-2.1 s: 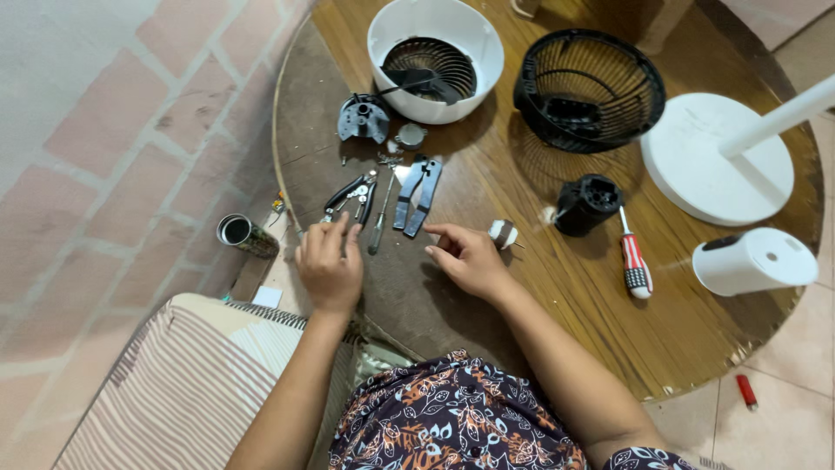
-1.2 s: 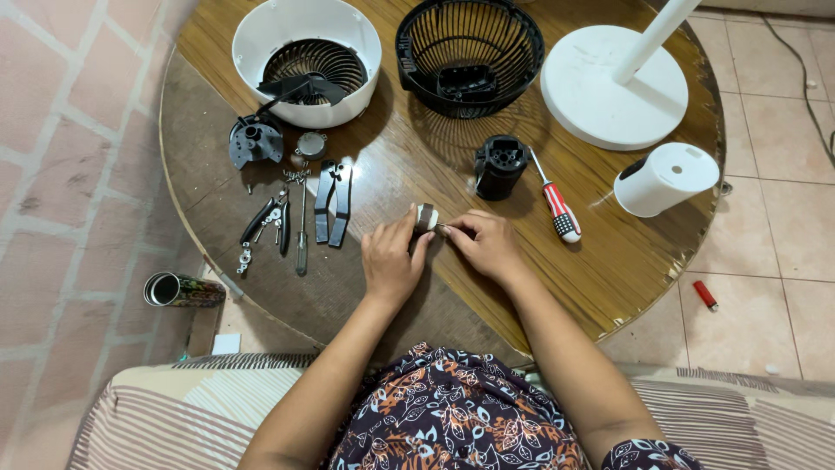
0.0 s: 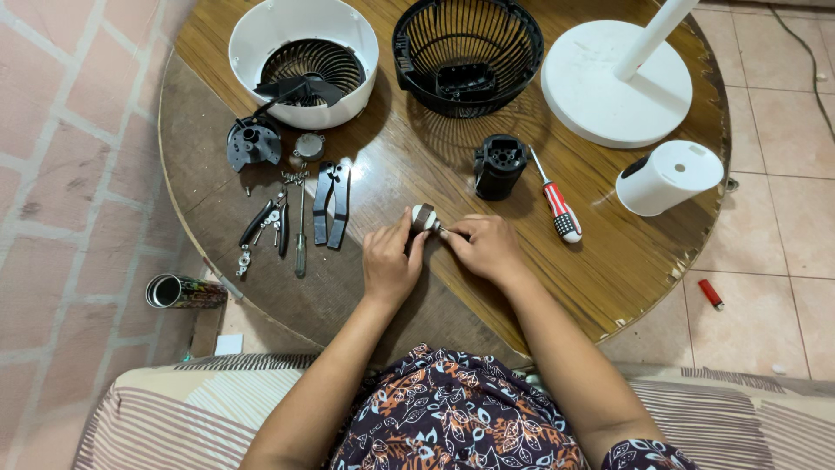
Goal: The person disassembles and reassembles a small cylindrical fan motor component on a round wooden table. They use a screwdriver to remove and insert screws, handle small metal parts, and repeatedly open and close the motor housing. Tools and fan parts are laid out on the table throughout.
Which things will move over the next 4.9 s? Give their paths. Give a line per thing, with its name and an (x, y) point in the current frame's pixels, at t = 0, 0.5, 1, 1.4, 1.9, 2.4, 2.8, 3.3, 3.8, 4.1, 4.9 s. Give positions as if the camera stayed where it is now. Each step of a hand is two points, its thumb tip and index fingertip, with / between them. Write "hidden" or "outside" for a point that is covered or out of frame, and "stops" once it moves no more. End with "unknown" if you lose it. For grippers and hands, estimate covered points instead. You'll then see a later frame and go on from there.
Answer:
small white motor stator with copper coils: (423, 217) (421, 218) (416, 218) (416, 218) (416, 218) (416, 218) (416, 218) (416, 218) (422, 221) (426, 221) (440, 215)
metal rotor with shaft: (437, 227) (463, 219) (389, 231) (300, 256) (246, 274) (246, 273) (245, 271) (253, 268) stops
left hand: (424, 234)/(409, 208) (428, 238)/(401, 208) (370, 244)/(365, 236) (276, 274)/(269, 276) (226, 292)/(223, 297) (227, 291)/(225, 296) (226, 291)/(222, 293) (252, 271)/(246, 275) (385, 228)/(382, 215) (408, 221)/(412, 212) (426, 222)/(430, 210)
right hand: (447, 234)/(449, 230) (480, 227)/(480, 221) (407, 235)/(403, 225) (304, 252)/(306, 241) (236, 263)/(236, 254) (235, 262)/(228, 250) (237, 263)/(229, 251) (280, 245)/(269, 231) (403, 233)/(413, 190) (421, 243)/(429, 201) (443, 234)/(444, 201)

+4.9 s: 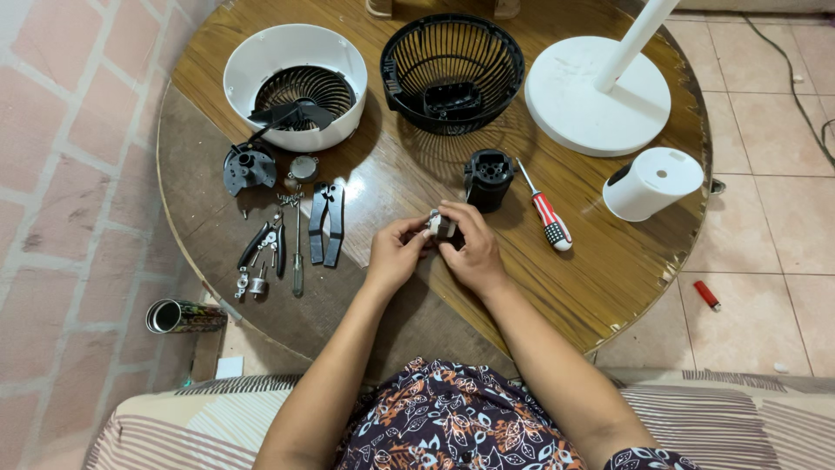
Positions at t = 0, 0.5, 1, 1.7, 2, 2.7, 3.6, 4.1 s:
small white motor stator with copper coils: (440, 225) (438, 229) (442, 222) (400, 216) stops
small metal bearing bracket: hidden hidden (437, 219) (400, 214) stops
red and white screwdriver handle: (552, 222) (552, 222) (552, 222) (552, 222) (544, 212) (484, 222) (508, 234) (522, 241)
metal screwdriver shaft: (526, 176) (526, 176) (526, 176) (526, 176) (524, 171) (447, 180) (459, 203) (448, 213)
left hand: (426, 232)/(429, 220) (425, 233)/(428, 218) (415, 227)/(413, 209) (404, 220)/(394, 197) (409, 220)/(393, 197) stops
right hand: (444, 242)/(442, 209) (440, 244)/(441, 212) (436, 240)/(450, 205) (512, 211)/(515, 202) (535, 211)/(544, 194) (475, 226)/(479, 194) (471, 211)/(470, 209) (462, 218)/(463, 215)

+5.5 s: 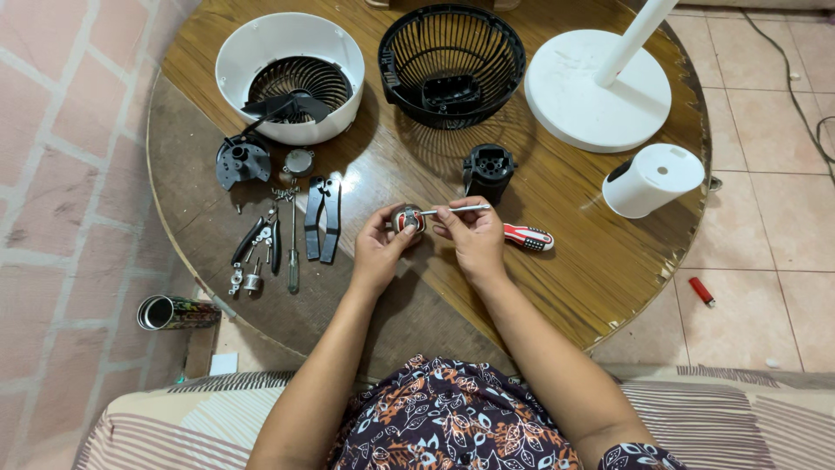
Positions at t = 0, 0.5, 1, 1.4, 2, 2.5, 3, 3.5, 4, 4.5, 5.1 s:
small metal bearing bracket: (408, 219) (410, 220) (414, 222) (414, 224) (403, 218) (403, 218) (401, 218) (404, 219) (402, 230) (399, 231) (398, 237)
metal screwdriver shaft: (454, 210) (450, 211) (450, 212) (451, 211) (445, 222) (442, 222) (441, 219) (442, 218) (439, 223) stops
left hand: (410, 228)/(404, 206) (410, 227)/(406, 204) (409, 225)/(410, 204) (410, 226)/(411, 205) (397, 218)/(400, 202) (397, 218)/(400, 202) (395, 217)/(400, 201) (397, 218)/(403, 204) (393, 211)/(398, 210) (386, 209)/(400, 209) (386, 209)/(399, 211)
right hand: (445, 210)/(453, 205) (442, 211)/(449, 208) (448, 210)/(453, 206) (449, 209)/(452, 204) (436, 223)/(443, 220) (431, 225)/(437, 220) (434, 219)/(439, 215) (431, 220)/(439, 215) (429, 224)/(436, 219) (426, 221)/(431, 221) (425, 222)/(428, 222)

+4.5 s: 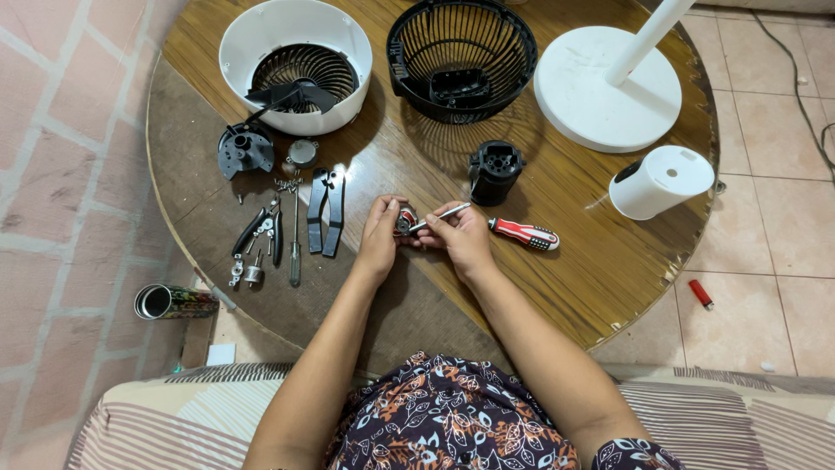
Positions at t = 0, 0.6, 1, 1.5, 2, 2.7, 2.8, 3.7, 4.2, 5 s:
small white motor stator with copper coils: (404, 219) (403, 223) (400, 215) (427, 222) (420, 211) hidden hidden hidden (416, 212) (416, 212)
small metal bearing bracket: (403, 225) (402, 230) (416, 246) stops
red and white screwdriver handle: (526, 234) (526, 234) (526, 234) hidden hidden (516, 227) (515, 226) (482, 231) (480, 239) (555, 215)
metal screwdriver shaft: (440, 217) (438, 218) (463, 213) (503, 210) (489, 213) (417, 204) (410, 201) (422, 206) (427, 216) (533, 177)
left hand: (392, 201)/(405, 201) (392, 201)/(404, 204) (399, 217)/(397, 195) (439, 237)/(423, 204) (444, 233)/(426, 202) (437, 217)/(431, 209) (436, 213)/(428, 201) (444, 215)/(443, 207) (430, 206)/(447, 213) (430, 204)/(435, 194)
right hand: (431, 215)/(435, 215) (430, 216)/(433, 216) (456, 210)/(461, 207) (501, 209)/(500, 204) (494, 214)/(496, 208) (500, 237)/(514, 209) (502, 234)/(509, 217) (473, 238)/(467, 215) (472, 243)/(466, 225) (548, 214)/(559, 202)

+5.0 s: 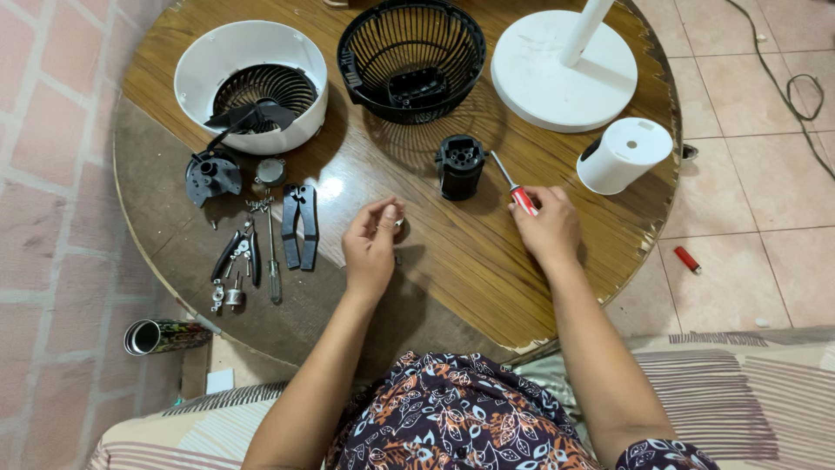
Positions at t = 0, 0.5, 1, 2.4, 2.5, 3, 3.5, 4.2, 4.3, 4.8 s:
small white motor stator with copper coils: (398, 226) (398, 226) (398, 226) (398, 226) (398, 226) (398, 226) (395, 221) (333, 196) stops
small metal bearing bracket: (385, 254) (385, 254) (377, 258) (223, 312) (224, 311) (235, 307) (246, 303) stops
left hand: (390, 211)/(395, 201) (377, 240)/(373, 235) (366, 266)/(363, 258) (218, 333)/(208, 329) (221, 330)/(208, 326) (291, 279)/(273, 271) (363, 249)/(364, 223) (306, 254)/(287, 230) (331, 252)/(310, 223) (423, 257)/(400, 219)
right hand: (513, 205)/(523, 192) (479, 210)/(489, 196) (385, 266)/(389, 257) (210, 308)/(219, 294) (212, 302)/(221, 291) (360, 205)/(345, 198) (391, 241)/(380, 204) (320, 223)/(331, 185) (339, 227)/(346, 190) (441, 264)/(464, 213)

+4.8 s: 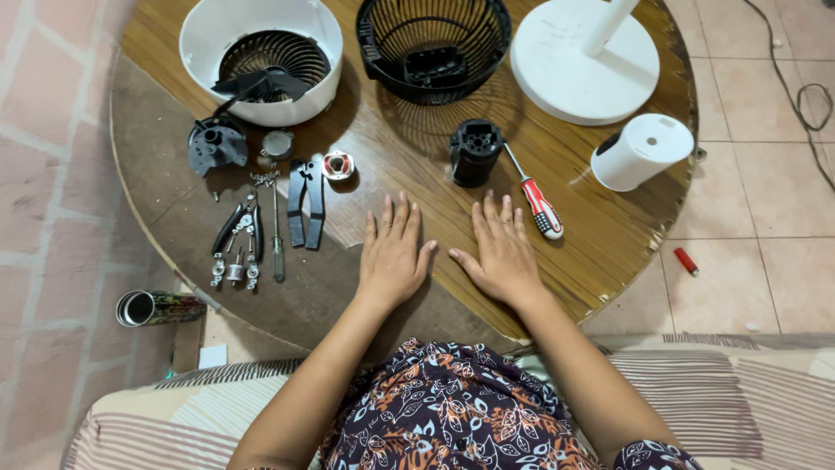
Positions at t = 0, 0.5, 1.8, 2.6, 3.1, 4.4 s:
small white motor stator with copper coils: (338, 167) (338, 167) (338, 167) (342, 173) (387, 202) (427, 208)
small metal bearing bracket: (252, 273) (252, 273) (230, 281) (285, 215) (338, 208) (396, 204)
left hand: (432, 243)/(411, 203) (423, 247)/(408, 213) (222, 303)/(211, 298) (269, 229)/(265, 221) (333, 222)/(328, 209) (398, 213)/(395, 196)
right hand: (450, 251)/(478, 200) (446, 252)/(472, 203) (225, 277)/(220, 269) (328, 198)/(333, 155) (381, 224)/(383, 187) (424, 230)/(427, 194)

